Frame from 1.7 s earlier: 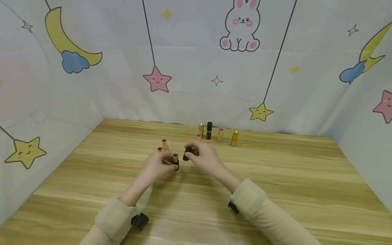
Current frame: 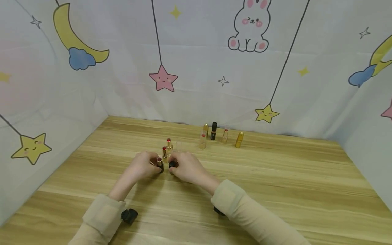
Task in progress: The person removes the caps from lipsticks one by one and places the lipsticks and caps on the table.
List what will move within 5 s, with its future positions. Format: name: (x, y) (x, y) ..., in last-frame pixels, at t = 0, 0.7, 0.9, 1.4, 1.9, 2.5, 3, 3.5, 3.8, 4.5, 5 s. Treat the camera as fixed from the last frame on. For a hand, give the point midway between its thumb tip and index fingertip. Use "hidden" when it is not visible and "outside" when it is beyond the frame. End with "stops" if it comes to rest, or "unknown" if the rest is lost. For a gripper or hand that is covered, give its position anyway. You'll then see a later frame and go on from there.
left hand: (159, 168) (158, 167) (159, 167) (158, 165) (159, 160) (161, 152) (172, 146) (190, 138) (197, 139) (200, 139) (200, 140)
right hand: (166, 165) (166, 166) (166, 165) (167, 163) (171, 157) (183, 148) (196, 141) (204, 136) (205, 134) (202, 133) (199, 132)

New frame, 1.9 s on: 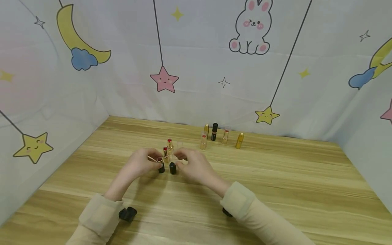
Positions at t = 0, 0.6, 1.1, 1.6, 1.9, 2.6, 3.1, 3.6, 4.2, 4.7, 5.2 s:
rose-gold lipstick tube: (204, 142) (204, 142) (204, 142) (204, 142) (204, 142) (204, 142) hidden hidden hidden (208, 145) (212, 145)
clear lipstick cap: (204, 137) (204, 137) (204, 137) (204, 137) (204, 137) (204, 137) hidden hidden hidden hidden (212, 140)
left hand: (160, 160) (161, 153) (172, 146) (191, 139) (197, 140) (200, 140) (201, 141) (202, 142) (203, 143) (205, 144) (208, 146)
right hand: (172, 158) (184, 149) (197, 142) (204, 136) (206, 135) (202, 133) (200, 133) (199, 133) (201, 133) (204, 134) (208, 134)

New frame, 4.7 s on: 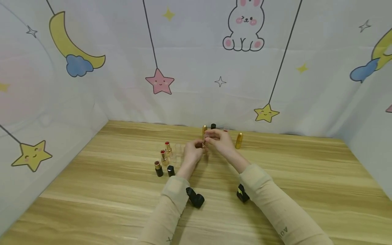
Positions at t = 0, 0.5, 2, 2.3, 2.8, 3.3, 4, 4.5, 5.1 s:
rose-gold lipstick tube: (204, 146) (207, 147) (218, 154) (214, 161) (201, 171) (187, 178) (166, 182) (156, 180) (151, 180)
clear lipstick cap: hidden (209, 141) (221, 146) (218, 152) (207, 160) (197, 162) (183, 172) (171, 175) (167, 179)
left hand: (203, 145) (206, 147) (215, 157) (211, 163) (199, 175) (186, 181) (166, 184) (157, 185) (151, 183)
right hand: (202, 135) (205, 135) (217, 141) (214, 147) (203, 156) (194, 160) (180, 169) (168, 175) (162, 179)

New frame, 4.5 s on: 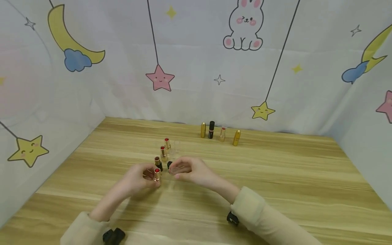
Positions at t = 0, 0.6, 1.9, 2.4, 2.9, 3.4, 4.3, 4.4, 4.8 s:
clear lipstick cap: (172, 171) (168, 174) (164, 176) (165, 181) stops
left hand: (158, 181) (151, 179) (153, 179) (154, 176) (154, 168) (167, 156) (212, 146) (214, 145) (222, 142)
right hand: (169, 171) (162, 175) (159, 177) (168, 173) (186, 168) (204, 157) (238, 139) (240, 138) (244, 135)

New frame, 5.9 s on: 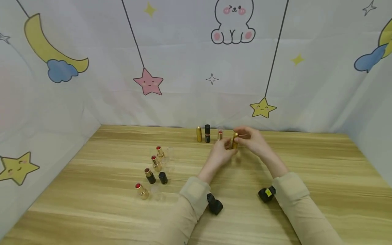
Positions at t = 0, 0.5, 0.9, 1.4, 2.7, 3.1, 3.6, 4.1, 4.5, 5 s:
gold bullet lipstick tube: (235, 146) (234, 145) (234, 145) (233, 145) (225, 148) (220, 150) (213, 151) (206, 150) (202, 150) (198, 150)
gold bullet-shaped cap: (236, 137) (236, 138) (235, 138) (234, 138) (228, 141) (223, 143) (220, 144) (218, 145) (214, 149) (208, 153)
left hand: (230, 143) (232, 143) (232, 146) (231, 146) (223, 150) (217, 152) (211, 154) (204, 152) (199, 151) (195, 154)
right hand: (231, 134) (230, 136) (229, 137) (229, 137) (223, 139) (218, 140) (215, 140) (213, 142) (208, 146) (202, 150)

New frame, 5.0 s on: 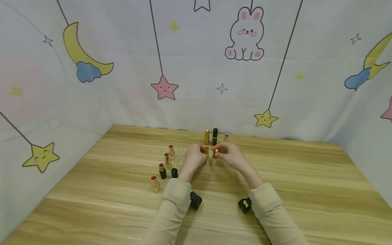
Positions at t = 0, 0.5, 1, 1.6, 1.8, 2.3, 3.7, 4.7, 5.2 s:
left hand: (203, 154) (200, 155) (198, 155) (198, 156) (199, 155) (203, 146) (226, 145) stops
right hand: (211, 151) (209, 152) (206, 156) (205, 157) (204, 155) (209, 149) (229, 130) (226, 134) (226, 137)

